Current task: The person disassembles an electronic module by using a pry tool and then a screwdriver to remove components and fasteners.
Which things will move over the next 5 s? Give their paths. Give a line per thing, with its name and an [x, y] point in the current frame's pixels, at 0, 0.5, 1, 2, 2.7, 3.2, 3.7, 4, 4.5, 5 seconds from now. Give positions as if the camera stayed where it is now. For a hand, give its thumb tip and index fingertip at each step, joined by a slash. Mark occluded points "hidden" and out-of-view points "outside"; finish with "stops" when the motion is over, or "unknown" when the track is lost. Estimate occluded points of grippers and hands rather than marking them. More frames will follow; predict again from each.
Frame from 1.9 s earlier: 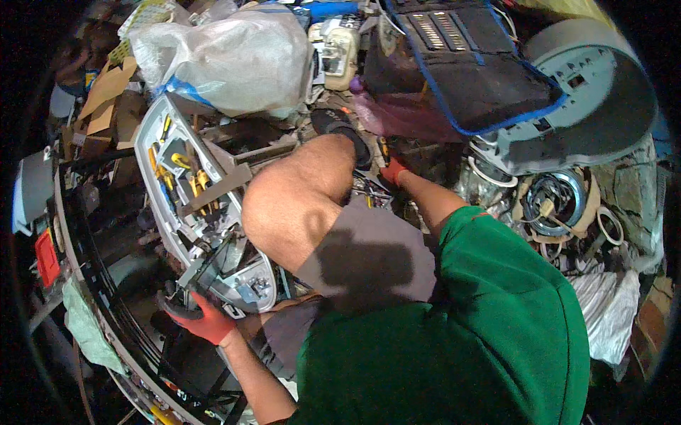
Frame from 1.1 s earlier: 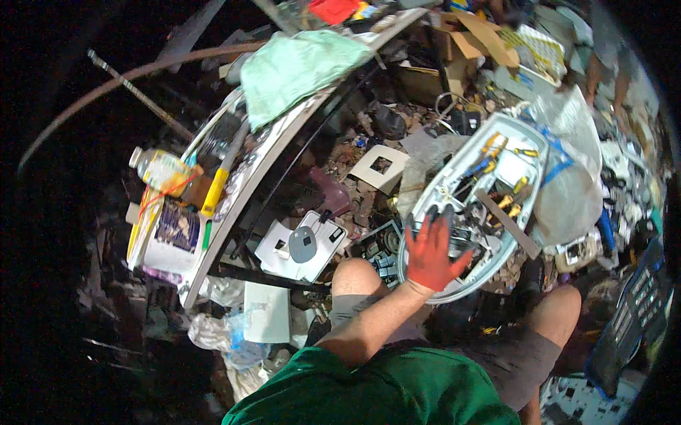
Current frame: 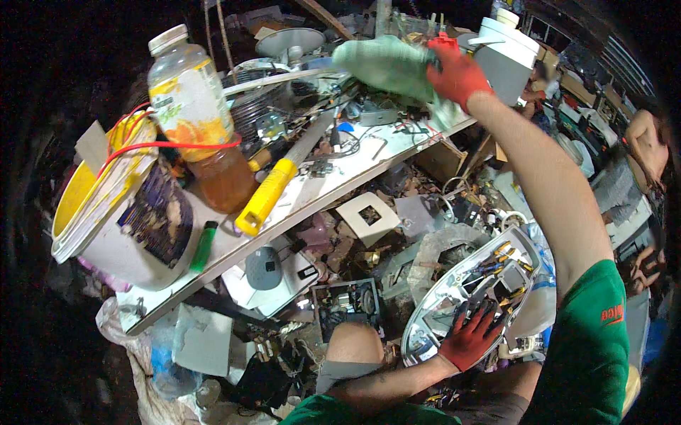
metal-backed display module: [490, 293] [490, 298] [480, 296] [450, 294] [463, 285] [462, 323] [470, 322] [471, 322] [479, 334] [476, 327]
light green plastic bag: [388, 66] hidden hidden [370, 68] stops
left hand: [489, 342]/[501, 321] [489, 343]/[503, 325] [492, 343]/[500, 325] [451, 281]/[451, 258] [452, 284]/[452, 254] [443, 321]/[457, 298] [456, 322]/[459, 294] [460, 323]/[460, 298] [470, 354]/[481, 330] [464, 340]/[468, 312]
right hand: [431, 69]/[433, 54] [381, 71]/[379, 52] [575, 243]/[579, 207] [423, 361]/[414, 350] [437, 361]/[422, 357] [437, 361]/[424, 354] [438, 374]/[435, 368] [506, 343]/[513, 325] [510, 300]/[512, 286] [516, 300]/[518, 284]

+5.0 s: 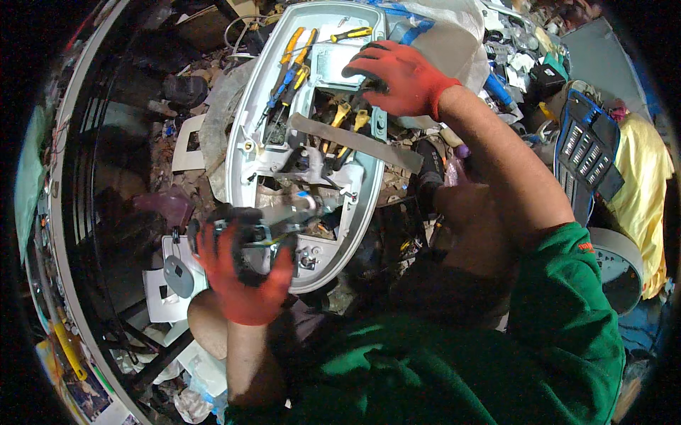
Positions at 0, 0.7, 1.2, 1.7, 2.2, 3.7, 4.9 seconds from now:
metal-backed display module: [287, 216] [242, 202] [223, 225] [199, 241] [217, 229] [274, 202] [256, 222]
left hand: [283, 249]/[244, 218] [203, 219]/[167, 202] [216, 271]/[193, 242] [199, 287]/[166, 260] [220, 271]/[201, 233] [254, 222]/[214, 175] [220, 216]/[194, 202]
right hand: [369, 93]/[352, 69] [454, 68]/[440, 53] [498, 173]/[497, 155] [463, 223]/[465, 215] [457, 233]/[459, 225] [349, 234]/[339, 223] [332, 156]/[335, 144]

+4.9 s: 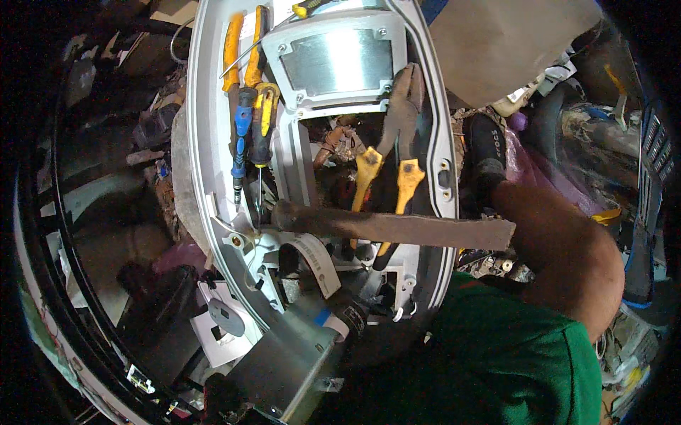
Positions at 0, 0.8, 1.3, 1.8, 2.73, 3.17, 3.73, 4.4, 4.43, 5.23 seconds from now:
metal-backed display module: [287, 367] [289, 361] [298, 410] [306, 420] [300, 410] [317, 417] [362, 414] [369, 382] [369, 378] [366, 384]
narrow rusty flat metal bar: [394, 227] [394, 227] [394, 227] hidden hidden hidden hidden [414, 164] [405, 179] hidden
wide flat metal pry bar: hidden hidden [474, 344] hidden outside outside [152, 411] [186, 392] [187, 389] [216, 378]
left hand: [244, 387]/[206, 371] [256, 387]/[231, 374] [277, 398]/[205, 398] [310, 404]/[227, 414] [273, 401]/[213, 389] [267, 407]/[203, 398] outside/[190, 393] [296, 406]/[195, 370] [293, 402]/[194, 369] [332, 404]/[208, 356]
right hand: [358, 164]/[357, 146] [379, 238]/[379, 220] [513, 365]/[507, 334] outside outside/[302, 421] outside outside/[246, 403] [424, 238]/[399, 171] [423, 231]/[398, 170] unknown

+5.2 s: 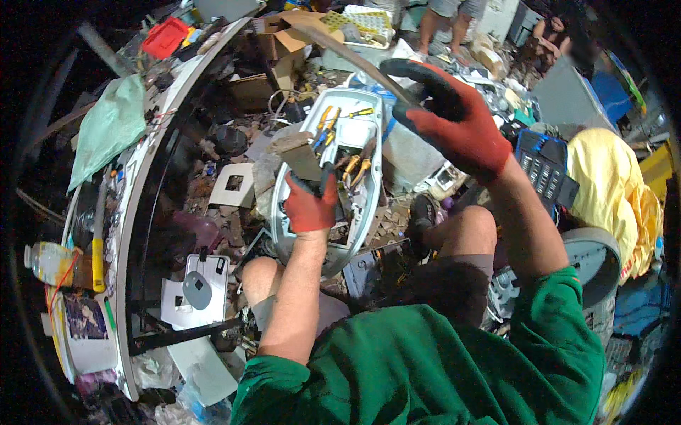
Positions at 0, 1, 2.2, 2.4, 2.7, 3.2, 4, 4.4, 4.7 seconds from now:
metal-backed display module: [338, 202] [341, 212] [323, 217] [324, 220] [331, 211] stops
narrow rusty flat metal bar: [356, 62] [301, 142] [357, 141] [350, 162] stops
wide flat metal pry bar: [302, 159] [304, 164] [260, 165] [267, 168] [275, 173] [294, 185] [308, 153] [314, 147] [312, 144]
left hand: [334, 174]/[289, 168] [329, 180]/[284, 177] [296, 185]/[277, 177] [304, 184]/[285, 175] [328, 193]/[297, 172] [287, 195]/[280, 195] [289, 197]/[292, 192] [289, 194]/[292, 190] [283, 193]/[287, 189]
right hand: [409, 111]/[398, 63] [383, 155]/[355, 120] [370, 166]/[369, 149] [356, 142]/[355, 118] [273, 171]/[258, 158] [274, 163]/[256, 139] [281, 108]/[278, 89] [279, 97]/[292, 88] [277, 95]/[287, 91]

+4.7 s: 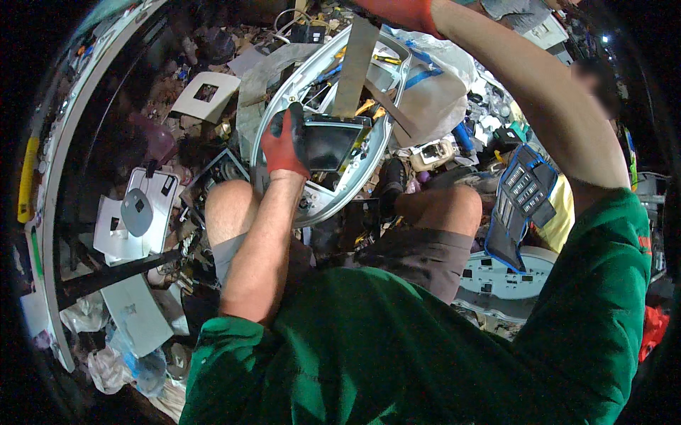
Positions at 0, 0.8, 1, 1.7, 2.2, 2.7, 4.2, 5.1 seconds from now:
metal-backed display module: [333, 142] [330, 145] [333, 145] [327, 151] [340, 137] [348, 136] [359, 131] [360, 133]
wide flat metal pry bar: [355, 66] [370, 149] [397, 131] [370, 144] [372, 142] [371, 155] [440, 134] [431, 141]
left hand: [286, 109]/[289, 107] [292, 114]/[300, 115] [289, 117]/[298, 118] [278, 123]/[286, 119] [312, 117]/[313, 105] [335, 127]/[320, 106] [329, 123]/[325, 93] [328, 121]/[332, 94]
right hand: outside [396, 200]/[388, 169] [449, 169]/[451, 132] [437, 176]/[430, 160] [422, 196]/[421, 182] [408, 223]/[407, 204] [482, 177]/[479, 163] [479, 186]/[476, 172]

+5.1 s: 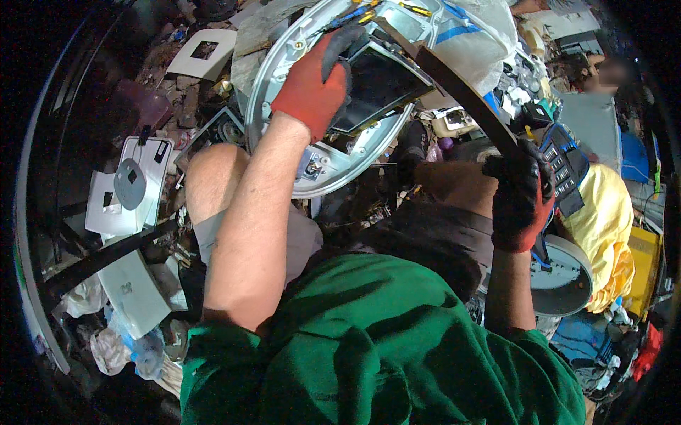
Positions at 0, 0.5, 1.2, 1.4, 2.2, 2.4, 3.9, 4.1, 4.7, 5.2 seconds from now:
metal-backed display module: [381, 83] [378, 86] [379, 103] [379, 105] [304, 135] [287, 161] [294, 205] [305, 222] [296, 245] [266, 241]
wide flat metal pry bar: [470, 101] [471, 89] [449, 100] [446, 101] [401, 117] [380, 126] [393, 78] [392, 76] [389, 72] [395, 79]
left hand: [339, 66]/[345, 34] [335, 69]/[342, 36] [328, 81]/[349, 55] [325, 82]/[345, 58] [250, 122]/[256, 106] [254, 171]/[261, 157] [200, 234]/[247, 224] [203, 249]/[241, 235] [238, 296]/[238, 280] [179, 298]/[199, 243]
right hand: [527, 165]/[522, 146] [536, 159]/[529, 140] [528, 148]/[516, 136] [527, 144]/[512, 133] [446, 169]/[441, 150] [430, 175]/[424, 153] [422, 101]/[422, 87] [409, 104]/[413, 89] [423, 102]/[424, 98] [439, 105]/[451, 93]

